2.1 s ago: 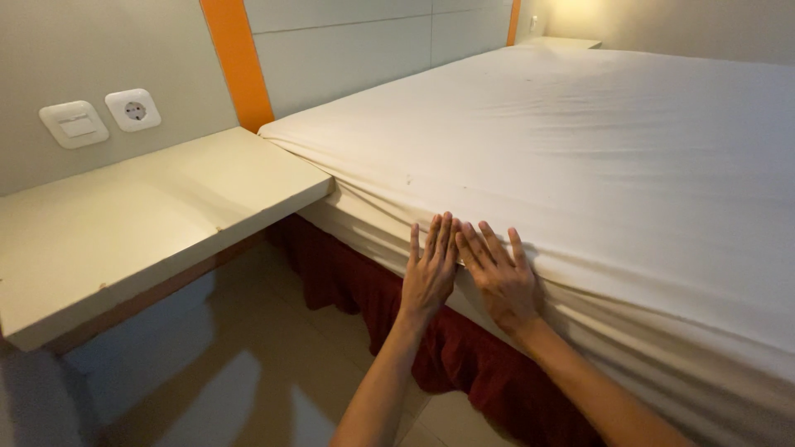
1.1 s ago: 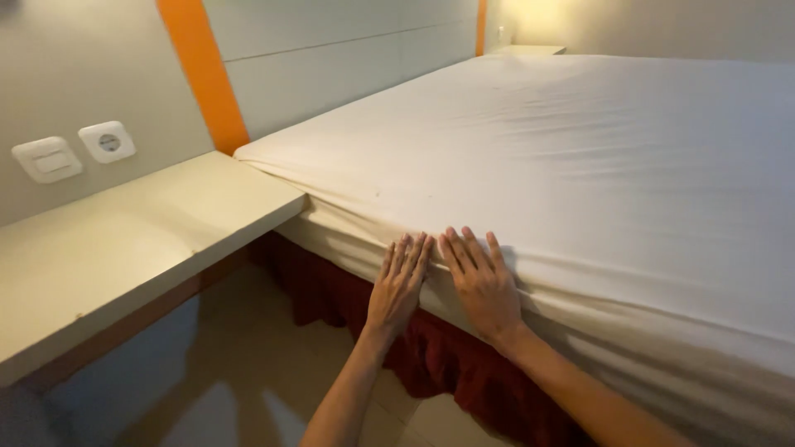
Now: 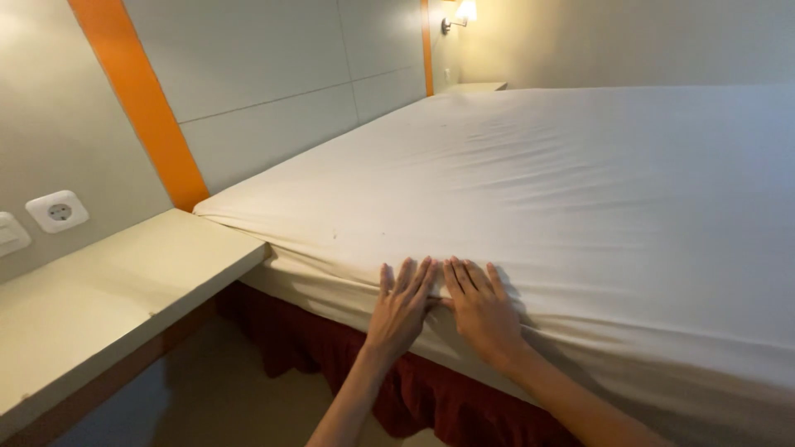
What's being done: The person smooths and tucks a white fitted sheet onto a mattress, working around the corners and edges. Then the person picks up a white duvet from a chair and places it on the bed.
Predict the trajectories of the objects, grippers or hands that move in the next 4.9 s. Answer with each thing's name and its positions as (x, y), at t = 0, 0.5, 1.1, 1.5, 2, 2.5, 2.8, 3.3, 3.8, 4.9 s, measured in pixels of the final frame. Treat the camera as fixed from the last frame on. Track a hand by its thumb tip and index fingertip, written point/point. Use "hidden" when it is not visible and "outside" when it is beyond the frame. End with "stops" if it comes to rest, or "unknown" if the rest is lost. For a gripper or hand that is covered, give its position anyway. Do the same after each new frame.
white fitted sheet: (509, 211) (518, 213) (515, 210) (530, 212) (540, 217) (551, 215) (558, 216) (563, 217) (562, 225) (585, 221)
left hand: (428, 299)/(434, 262) (421, 305)/(441, 268) (462, 317)/(462, 262) (459, 302)/(471, 266) (459, 311)/(483, 274) (473, 312)/(495, 275) (484, 311)/(506, 282) (502, 315)/(528, 279) (501, 325)/(529, 286) (545, 324)/(567, 292)
right hand: (443, 300)/(448, 263) (451, 300)/(448, 274) (472, 329)/(472, 261) (473, 303)/(474, 268) (495, 318)/(496, 274) (512, 319)/(510, 277) (517, 316)/(519, 285) (542, 322)/(541, 283) (548, 336)/(552, 291) (579, 336)/(580, 294)

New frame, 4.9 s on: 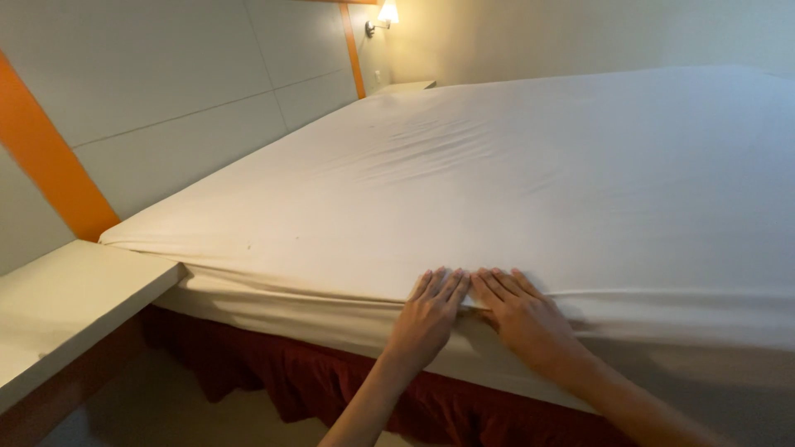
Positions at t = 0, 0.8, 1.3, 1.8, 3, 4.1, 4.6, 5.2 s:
white fitted sheet: (472, 205) (479, 201) (472, 198) (472, 204) (450, 199) (439, 209) stops
left hand: (449, 307)/(465, 274) (487, 304)/(504, 270) (485, 308)/(499, 270) (455, 312)/(458, 259) (406, 296)/(418, 263) (388, 306)/(394, 265) (388, 297)/(398, 266) (372, 301)/(378, 266)
right hand: (479, 313)/(477, 274) (524, 318)/(516, 270) (520, 319)/(511, 266) (479, 324)/(476, 265) (437, 295)/(426, 264) (414, 312)/(406, 266) (409, 302)/(408, 270) (392, 300)/(386, 270)

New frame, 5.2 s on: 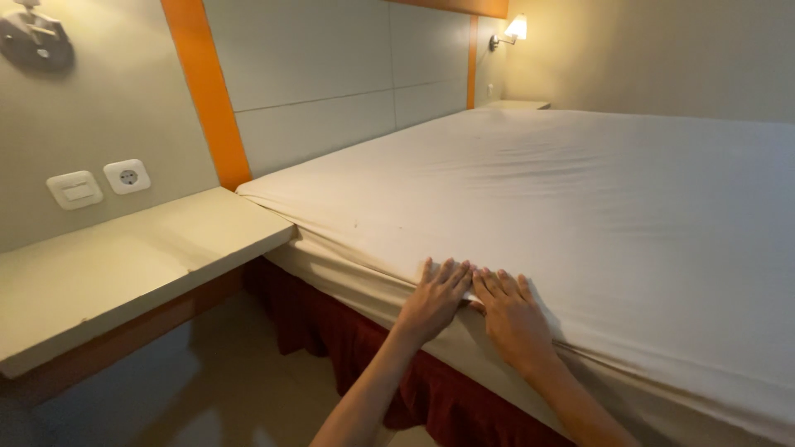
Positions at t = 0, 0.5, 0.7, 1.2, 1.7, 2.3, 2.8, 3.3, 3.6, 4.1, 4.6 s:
left hand: (454, 299)/(468, 267) (452, 306)/(465, 264) (447, 295)/(468, 265) (446, 302)/(469, 268) (454, 301)/(477, 274) (454, 301)/(478, 276) (455, 302)/(478, 276) (469, 311)/(488, 276) (479, 308)/(499, 276) (485, 315)/(503, 282) (488, 308)/(509, 284)
right hand: (477, 302)/(477, 273) (478, 315)/(490, 268) (482, 310)/(489, 275) (481, 308)/(489, 277) (491, 308)/(488, 277) (485, 307)/(487, 279) (487, 309)/(489, 279) (504, 319)/(497, 276) (517, 317)/(508, 280) (519, 331)/(516, 276) (520, 321)/(519, 288)

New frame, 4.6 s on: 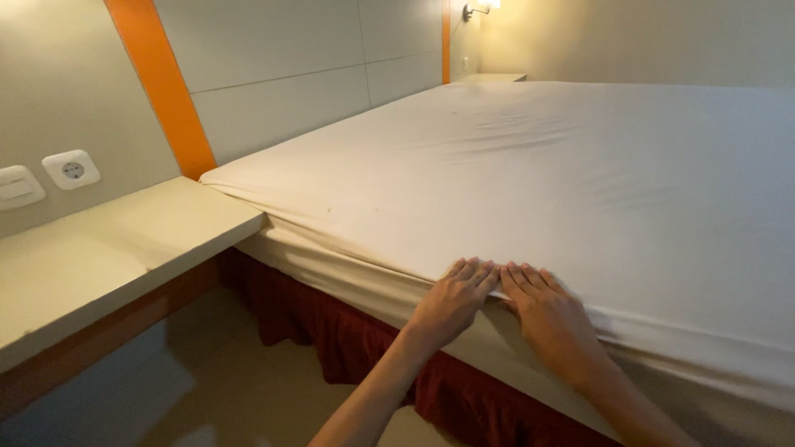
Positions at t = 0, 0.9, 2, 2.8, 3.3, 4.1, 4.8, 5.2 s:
left hand: (473, 291)/(493, 265) (488, 301)/(516, 265) (472, 288)/(490, 258) (457, 285)/(475, 258) (454, 285)/(475, 253) (453, 283)/(474, 253) (445, 292)/(472, 259) (449, 282)/(473, 255)
right hand: (505, 302)/(503, 268) (525, 311)/(528, 265) (501, 297)/(501, 265) (489, 292)/(487, 262) (489, 294)/(486, 260) (496, 295)/(486, 261) (491, 299)/(490, 263) (486, 294)/(483, 262)

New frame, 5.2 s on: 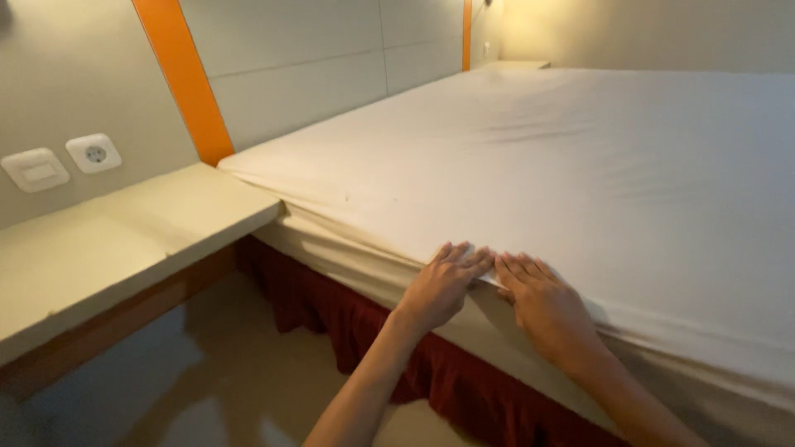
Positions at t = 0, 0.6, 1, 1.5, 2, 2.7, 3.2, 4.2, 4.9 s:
white fitted sheet: (543, 186) (577, 214) stops
left hand: (463, 279)/(489, 253) (491, 135)/(471, 102) outside outside outside outside outside unknown
right hand: (502, 293)/(500, 260) (505, 109)/(518, 80) outside outside outside outside outside unknown

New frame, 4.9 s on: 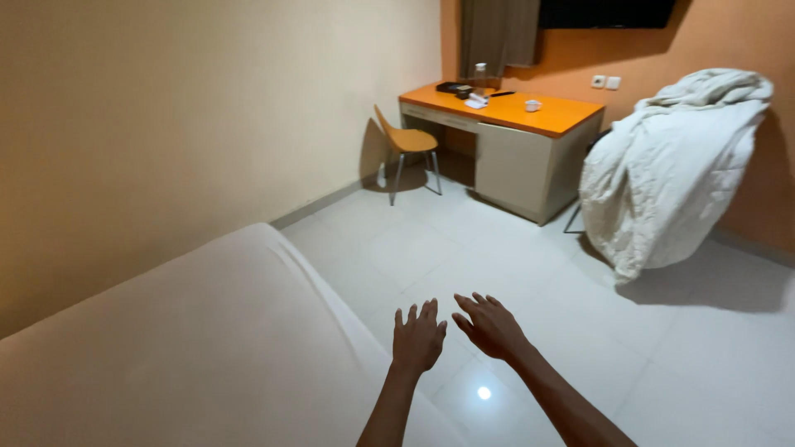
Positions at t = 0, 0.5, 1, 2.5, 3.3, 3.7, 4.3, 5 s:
white duvet: (665, 174) (665, 174) (665, 174) (665, 174) (665, 174) (665, 174) (665, 174) (635, 164)
left hand: (443, 319)/(431, 296) (526, 294)/(515, 275) (554, 273)/(553, 254) (626, 187)/(624, 164) (646, 163)/(647, 139) (651, 167)/(650, 142) (658, 168)/(663, 147) (660, 164)/(661, 158)
right hand: (455, 317)/(459, 296) (542, 284)/(545, 267) (583, 266)/(591, 255) (648, 175)/(664, 157) (665, 151)/(683, 133) (671, 155)/(685, 134) (673, 169)/(679, 139) (677, 169)/(673, 153)

